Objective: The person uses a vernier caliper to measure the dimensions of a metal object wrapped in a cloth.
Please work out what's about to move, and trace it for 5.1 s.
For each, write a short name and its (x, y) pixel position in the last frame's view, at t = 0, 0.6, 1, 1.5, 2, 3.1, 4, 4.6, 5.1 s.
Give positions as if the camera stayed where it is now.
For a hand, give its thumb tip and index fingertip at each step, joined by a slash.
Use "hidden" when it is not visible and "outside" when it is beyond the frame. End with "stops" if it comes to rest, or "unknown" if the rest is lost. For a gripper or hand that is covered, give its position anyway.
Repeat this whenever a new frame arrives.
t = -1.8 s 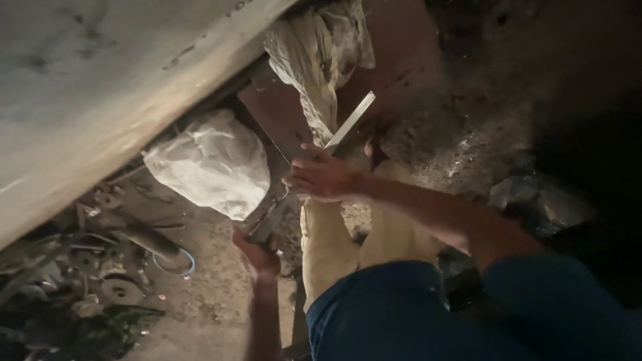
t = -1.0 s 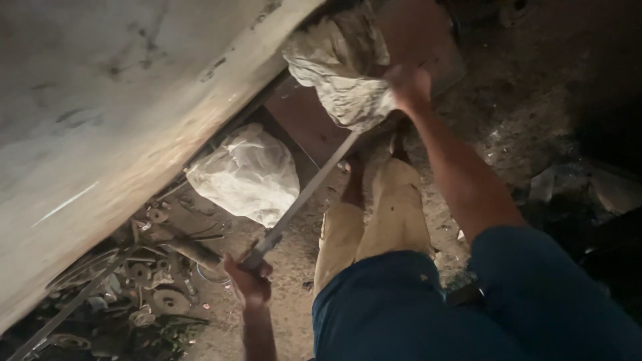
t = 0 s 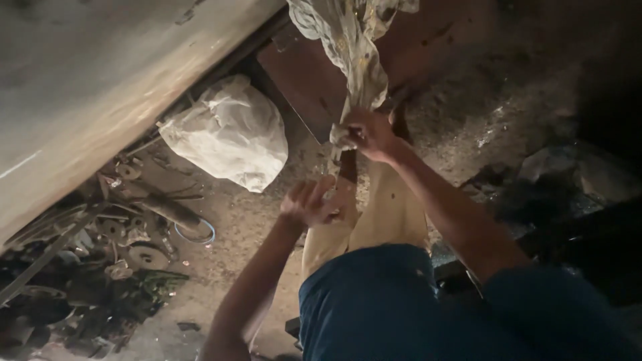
long steel vernier caliper: (338, 145) (336, 151) (343, 140) (351, 137) (357, 135) (382, 78) (383, 95) (367, 80) (373, 85)
dirty off-white cloth rag: (356, 50) (374, 58) (389, 43) (397, 40) (398, 33) (407, 13) (380, 38) (386, 30) (384, 45)
left hand: (346, 206)/(346, 186) (341, 200)/(338, 190) (345, 183)/(342, 171) (355, 182)/(351, 166) (359, 179)/(355, 162) (414, 139)/(386, 118) (372, 109)/(379, 110) (362, 114)/(381, 102) (354, 112)/(372, 100)
right hand: (342, 134)/(341, 129) (337, 143)/(337, 137) (358, 122)/(357, 124) (356, 150)/(351, 148) (359, 142)/(346, 136) (429, 102)/(421, 86) (403, 118)/(399, 118) (376, 146)/(376, 117) (401, 116)/(395, 108)

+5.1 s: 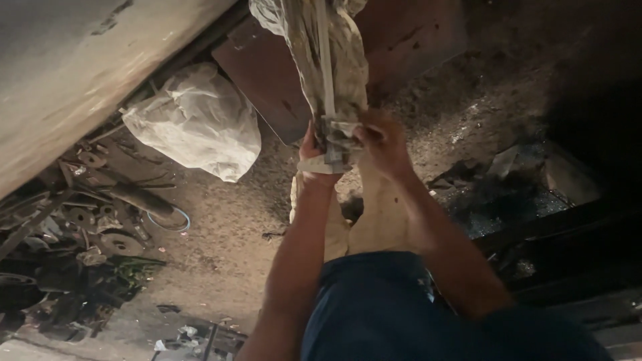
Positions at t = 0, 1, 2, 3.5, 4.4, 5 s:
long steel vernier caliper: (329, 95) (332, 87) (362, 151) (403, 55) (407, 80) (382, 58)
dirty off-white cloth rag: (326, 65) (322, 38) (306, 43) (273, 40) (294, 58) (341, 90)
left hand: (310, 121)/(328, 111) (343, 137)/(340, 128) (337, 144)/(335, 135) (253, 121)/(238, 117) (257, 176)/(256, 168) (394, 226)/(391, 219)
right hand: (356, 128)/(353, 118) (335, 157)/(343, 131) (378, 137)/(377, 129) (380, 99)/(387, 114) (410, 134)/(420, 136) (390, 151)/(389, 137)

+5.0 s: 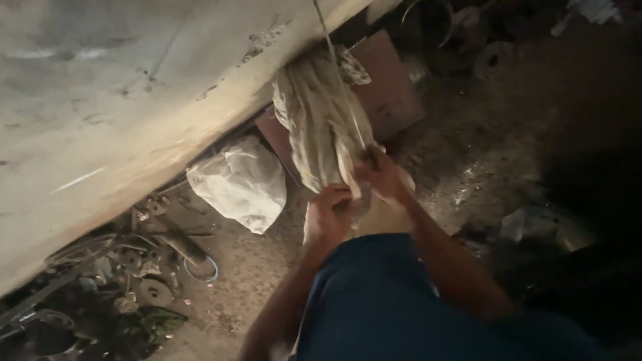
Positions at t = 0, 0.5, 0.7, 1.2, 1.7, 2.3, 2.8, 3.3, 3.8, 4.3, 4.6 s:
long steel vernier caliper: (351, 108) (390, 116) (409, 117) (335, 143) (339, 129) (330, 153) (349, 150) (368, 155) (394, 178) (418, 178) (416, 181)
dirty off-white cloth rag: (323, 120) (322, 121) (318, 126) (297, 152) (304, 136) (337, 125) (345, 112) (346, 111) (325, 111) (347, 108) (336, 110)
left hand: (353, 199)/(350, 193) (344, 170)/(347, 165) (307, 176)/(307, 173) (292, 215)/(282, 195) (299, 173)/(318, 169) (349, 146)/(356, 150) (348, 125)/(362, 124) (377, 147)/(350, 122) (296, 120)/(303, 108) (337, 129)/(351, 125) (304, 122)/(318, 107)
right hand: (360, 163)/(362, 158) (377, 172)/(380, 164) (384, 174)/(384, 167) (337, 191)/(339, 185) (342, 178)/(346, 177) (354, 201)/(364, 184) (384, 184)/(390, 177) (392, 190)/(406, 166) (426, 195)/(426, 180) (387, 169)/(390, 157) (386, 174)/(392, 162)

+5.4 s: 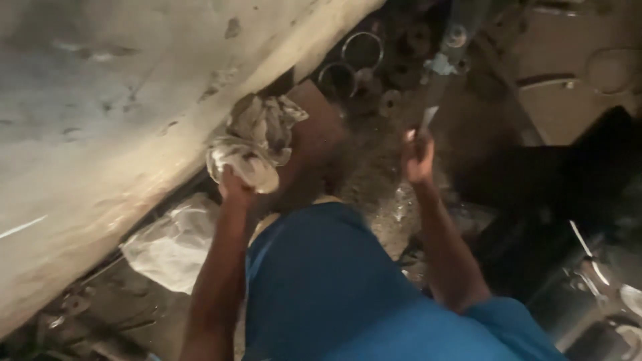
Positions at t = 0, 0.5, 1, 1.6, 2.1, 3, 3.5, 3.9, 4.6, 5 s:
long steel vernier caliper: (425, 128) (376, 136) (366, 146) (366, 139) (311, 160) (295, 167) (293, 164) (296, 164) (300, 160) (302, 156)
dirty off-white cloth rag: (253, 142) (275, 142) (272, 147) (250, 146) (269, 133) (265, 139) (264, 139) (265, 137) (255, 142) (256, 137)
left hand: (225, 163)/(235, 165) (299, 172)/(290, 149) (268, 190)/(266, 169) (240, 189)/(219, 173) (322, 156)/(316, 158) (306, 167)/(304, 153) (307, 165)/(305, 153) (314, 159)/(308, 146) (292, 166)/(292, 151) (295, 165)/(293, 157)
right hand: (395, 147)/(399, 143) (435, 116)/(422, 106) (422, 118)/(412, 107) (444, 100)/(426, 93) (355, 107)/(339, 107) (343, 105)/(328, 106) (344, 100)/(331, 102) (343, 101)/(327, 109) (344, 106)/(328, 111) (344, 102)/(327, 106)

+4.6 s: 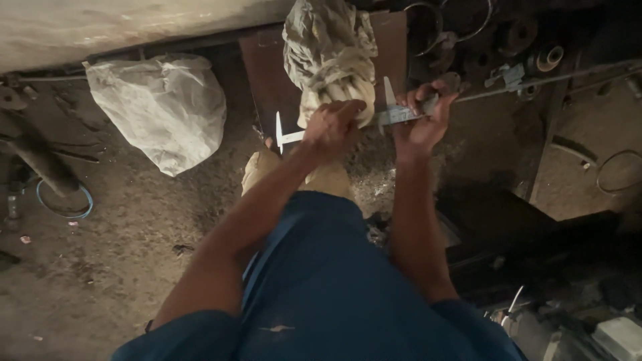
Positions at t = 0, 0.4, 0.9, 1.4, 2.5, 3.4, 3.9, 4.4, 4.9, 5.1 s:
long steel vernier caliper: (366, 121) (371, 117) (361, 115) (357, 115) (358, 113) (360, 115) (375, 110) (394, 112) (405, 124) (404, 127)
dirty off-white cloth rag: (331, 68) (335, 63) (332, 61) (334, 59) (335, 64) (329, 62) (319, 65) (321, 66) (318, 74) (320, 76)
left hand: (354, 122)/(364, 106) (358, 123)/(361, 113) (369, 119)/(365, 110) (368, 123)/(370, 112) (361, 120)/(368, 111) (362, 115)/(361, 109) (332, 118)/(330, 114) (337, 119)/(338, 116) (313, 126)/(317, 123) (314, 124)/(318, 120)
right hand: (457, 96)/(437, 90) (458, 90)/(437, 82) (446, 87)/(426, 78) (446, 83)/(425, 75) (441, 83)/(418, 76) (447, 84)/(426, 80) (473, 89)/(454, 87) (499, 96)/(480, 90) (524, 119)/(509, 110) (522, 123)/(504, 114)

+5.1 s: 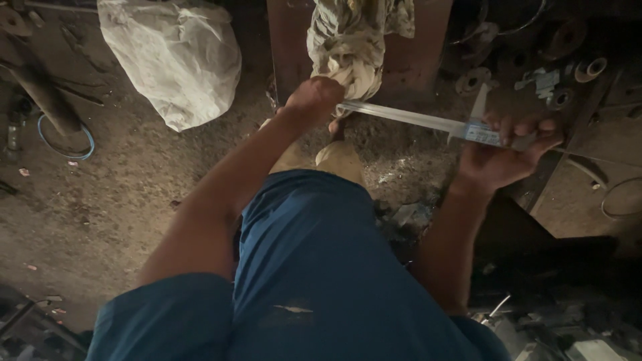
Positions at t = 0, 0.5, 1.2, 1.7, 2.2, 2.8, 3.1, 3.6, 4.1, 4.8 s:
long steel vernier caliper: (431, 122) (418, 131) (441, 128) (438, 132) (433, 139) (453, 122) (404, 109) (380, 105) (374, 120) (399, 141)
dirty off-white cloth rag: (349, 50) (349, 51) (353, 62) (347, 49) (347, 39) (352, 44) (371, 47) (364, 39) (363, 39) (350, 31)
left hand: (335, 102)/(339, 99) (332, 54)/(324, 52) (405, 114)/(408, 110) (359, 116)/(358, 118) (346, 65)/(350, 68) (329, 102)/(342, 97) (370, 99)/(377, 97) (368, 89)/(368, 83) (367, 92)/(367, 90) (325, 63)/(329, 61)
right hand: (561, 140)/(545, 127) (544, 136)/(526, 128) (561, 149)/(549, 131) (568, 150)/(551, 145) (563, 151)/(541, 149) (540, 188)/(538, 173) (476, 173)/(472, 155) (426, 173)/(415, 157) (379, 172)/(393, 160) (397, 205)/(409, 199)

